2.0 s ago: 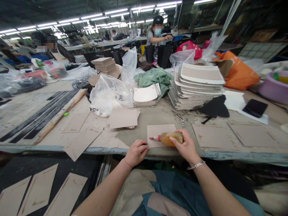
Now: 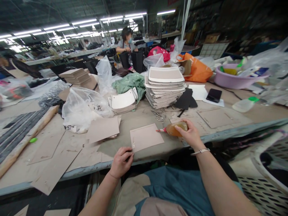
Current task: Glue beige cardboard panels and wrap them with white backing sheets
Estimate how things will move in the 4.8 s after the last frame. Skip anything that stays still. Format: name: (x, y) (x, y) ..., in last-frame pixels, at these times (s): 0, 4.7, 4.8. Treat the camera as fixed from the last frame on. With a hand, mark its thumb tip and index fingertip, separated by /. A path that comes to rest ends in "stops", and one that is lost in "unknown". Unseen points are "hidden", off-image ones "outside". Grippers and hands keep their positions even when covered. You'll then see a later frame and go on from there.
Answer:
left hand: (132, 155)/(134, 156) (103, 141)/(106, 121) (103, 141)/(105, 120)

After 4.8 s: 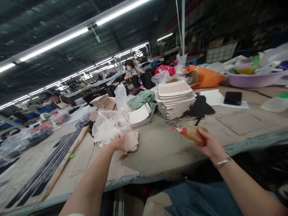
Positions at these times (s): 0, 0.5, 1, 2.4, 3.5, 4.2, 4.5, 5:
amber glue bottle with red nozzle: (194, 134) (198, 135) (201, 136) (172, 147) (191, 140) (173, 145) (182, 147) (180, 152)
beige cardboard panel: (127, 142) (120, 142) (164, 159) (167, 150) stops
left hand: (126, 154)/(125, 135) (117, 139)/(116, 142) (159, 163)/(160, 158) (156, 166)/(158, 161) (156, 166)/(159, 162) stops
right hand: (197, 130)/(197, 130) (200, 131)/(199, 129) (205, 132)/(204, 131) (172, 146)/(175, 143) (191, 139)/(195, 135) (173, 141)/(178, 139) (182, 144)/(184, 140) (179, 149)/(180, 143)

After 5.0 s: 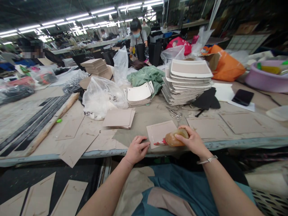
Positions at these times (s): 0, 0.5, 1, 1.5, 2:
amber glue bottle with red nozzle: (176, 138) (175, 138) (177, 139) (200, 129) (207, 134)
right hand: (176, 135)/(178, 130) (175, 135)/(176, 130) (178, 135)/(179, 130) (202, 126)/(206, 123) (207, 130)/(210, 126)

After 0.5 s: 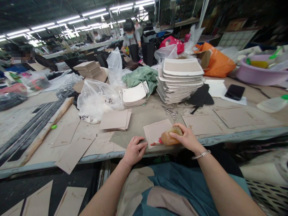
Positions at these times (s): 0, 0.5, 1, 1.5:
amber glue bottle with red nozzle: (171, 136) (173, 137) (195, 126) (201, 130)
right hand: (170, 133)/(172, 128) (174, 133)/(174, 128) (197, 123)/(201, 120) (202, 126)/(204, 122)

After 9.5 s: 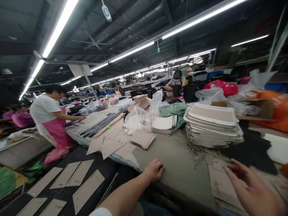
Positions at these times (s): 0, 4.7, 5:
beige cardboard panel: (88, 191) (141, 136) (153, 144)
white backing sheet: (163, 122) (165, 167) (166, 170)
left hand: (163, 168)/(163, 169) (143, 161)/(134, 132) (151, 161)/(140, 133)
right hand: (221, 171)/(223, 160) (161, 154)/(159, 159) (168, 153)/(168, 158)

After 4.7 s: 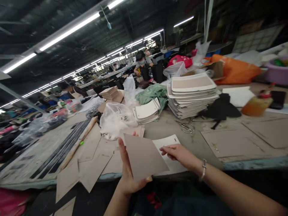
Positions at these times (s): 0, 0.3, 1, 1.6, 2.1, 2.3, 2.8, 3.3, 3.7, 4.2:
beige cardboard panel: (144, 157) (153, 151) (165, 147) (166, 152) stops
left hand: (151, 179)/(119, 141) (161, 169)/(127, 136) (146, 148)/(146, 154) (150, 152)/(149, 158) (150, 151)/(150, 157) (150, 150)/(150, 156) stops
right hand: (162, 147)/(160, 153) (169, 143)/(170, 148) (178, 139)/(179, 141) (180, 146)/(180, 148) (181, 147)/(181, 144) stops

